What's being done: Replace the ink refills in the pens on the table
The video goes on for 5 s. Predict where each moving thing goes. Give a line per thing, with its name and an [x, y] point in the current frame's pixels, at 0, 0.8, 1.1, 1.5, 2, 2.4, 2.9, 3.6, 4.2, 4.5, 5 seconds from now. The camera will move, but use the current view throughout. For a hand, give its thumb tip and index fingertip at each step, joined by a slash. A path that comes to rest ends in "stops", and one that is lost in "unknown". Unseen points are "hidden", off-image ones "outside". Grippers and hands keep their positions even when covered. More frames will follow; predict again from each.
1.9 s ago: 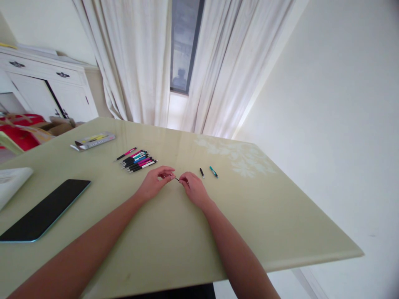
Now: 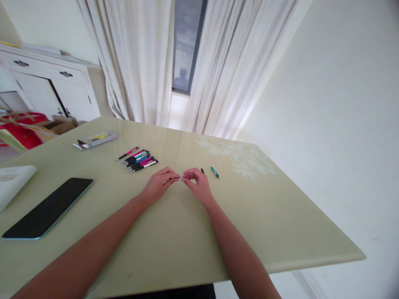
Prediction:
teal pen: [215, 172] [215, 172] [215, 172] [215, 172] [215, 172] [215, 172] [215, 172] [202, 169] [190, 174] [186, 177] [183, 178]
black pen grip section: [203, 170] [203, 172] [189, 175] [184, 177] [177, 180] [176, 179] [178, 175] [174, 173] [173, 178] stops
thin ink refill: [173, 178] [174, 179] [175, 175] [174, 178] [170, 182] [168, 180] [173, 173] [179, 169] [180, 175] hidden hidden
left hand: [178, 179]/[181, 179] [178, 179]/[180, 180] [176, 177]/[181, 176] [176, 178]/[181, 177] [179, 183]/[181, 179] [179, 180]/[175, 165] [177, 176]/[176, 173] [177, 176]/[178, 172] [177, 177]/[181, 175] [178, 177]/[179, 176] [178, 180]/[178, 177]
right hand: [182, 178]/[184, 174] [204, 175]/[204, 170] [196, 176]/[191, 174] [190, 178]/[184, 176] [183, 182]/[182, 178] [180, 180]/[182, 177] [183, 177]/[183, 173] [202, 171]/[199, 169] [190, 175]/[186, 174] [185, 178]/[183, 177] [185, 177]/[184, 183]

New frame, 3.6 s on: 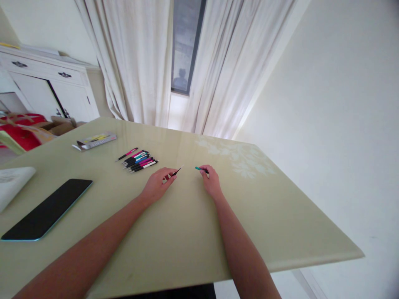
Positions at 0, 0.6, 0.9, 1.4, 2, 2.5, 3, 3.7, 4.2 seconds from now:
teal pen: [201, 169] [189, 175] [186, 178] [182, 178] [185, 177] stops
left hand: [176, 176]/[178, 172] [177, 177]/[181, 175] [177, 178]/[179, 176] [178, 180]/[178, 178] [176, 176]/[174, 174] [173, 171]/[174, 173] [176, 176]/[175, 176] [174, 176]/[174, 180] [176, 177]/[176, 177]
right hand: [202, 171]/[199, 169] [190, 175]/[186, 174] [185, 179]/[183, 177] [185, 177]/[183, 183] [187, 175]/[188, 185] [188, 174]/[188, 184] [189, 173]/[188, 182] [190, 172]/[189, 179] [201, 163]/[192, 176]

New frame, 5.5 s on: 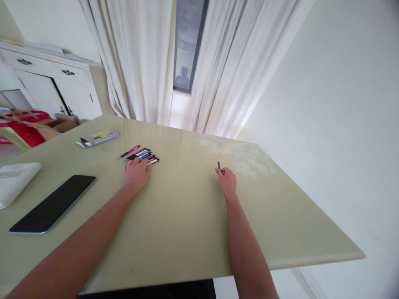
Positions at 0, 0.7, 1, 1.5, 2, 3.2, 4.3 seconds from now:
teal pen: [219, 168] [223, 176] stops
white pen: [152, 161] [182, 178] stops
black pen grip section: [142, 164] [173, 174] [178, 177] [177, 176] [177, 178] stops
left hand: [150, 166]/[150, 161] [177, 176]/[178, 176] [176, 176]/[176, 176] [174, 173]/[170, 183] [178, 179]/[174, 180] [178, 180]/[178, 180] [177, 179]/[177, 183]
right hand: [218, 168]/[220, 174] [180, 181]/[179, 178] [188, 177]/[187, 182] [187, 178]/[186, 181] [188, 176]/[187, 181] [187, 176]/[187, 182] [186, 176]/[184, 182]

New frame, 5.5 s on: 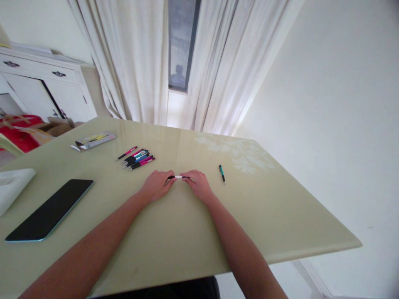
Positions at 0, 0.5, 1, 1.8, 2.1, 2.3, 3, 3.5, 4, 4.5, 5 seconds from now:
white pen: [179, 177] [181, 178] [186, 175] [201, 173] stops
right hand: [182, 179]/[178, 177] [182, 177]/[180, 177] [189, 176]/[186, 175] [202, 172]/[200, 171] [197, 168]/[196, 168] [183, 178]/[181, 180] [187, 180]/[185, 178] [179, 178]/[178, 182] [180, 184]/[178, 184] [179, 184]/[177, 184] [177, 181]/[177, 181]

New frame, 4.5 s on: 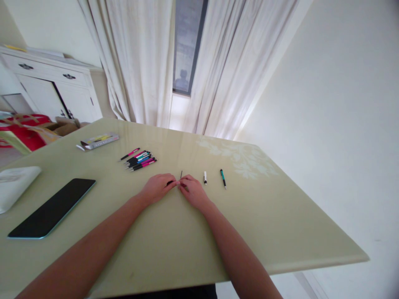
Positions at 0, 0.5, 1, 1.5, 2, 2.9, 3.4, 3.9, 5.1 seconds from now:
black pen grip section: [170, 183] [169, 183] [172, 183] [173, 182] [171, 176] [186, 173] [198, 174] stops
left hand: [179, 182]/[175, 186] [178, 183]/[176, 186] [180, 184]/[178, 184] [179, 184]/[181, 181] [177, 180]/[180, 179] [178, 183]/[183, 174] [178, 182]/[182, 176] [178, 183]/[177, 185] [171, 178]/[174, 177]
right hand: [180, 187]/[178, 187] [178, 184]/[178, 184] [179, 183]/[180, 184] [187, 179]/[188, 181] [186, 177]/[187, 179] [187, 175]/[188, 174] [197, 175]/[197, 176] [214, 166]/[213, 169] [187, 179]/[184, 180]

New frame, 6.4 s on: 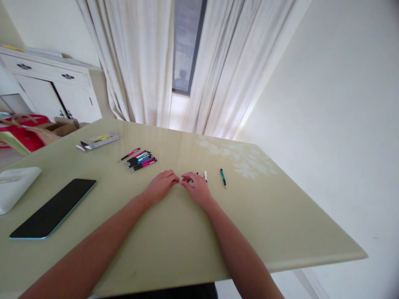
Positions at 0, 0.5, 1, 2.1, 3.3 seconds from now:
white pen: [206, 176] [206, 176] hidden [205, 175] [180, 182]
black pen grip section: [198, 174] [193, 176] [189, 175] [176, 184] [172, 183]
thin ink refill: [177, 182] [178, 176] [180, 176] [174, 172] hidden
left hand: [177, 181]/[179, 183] [172, 179]/[182, 174] [173, 178]/[182, 176] [178, 176]/[176, 166] [182, 185]/[182, 179]
right hand: [182, 180]/[182, 177] [196, 180]/[193, 175] [193, 178]/[186, 176] [204, 172]/[207, 170] [183, 182]/[180, 180]

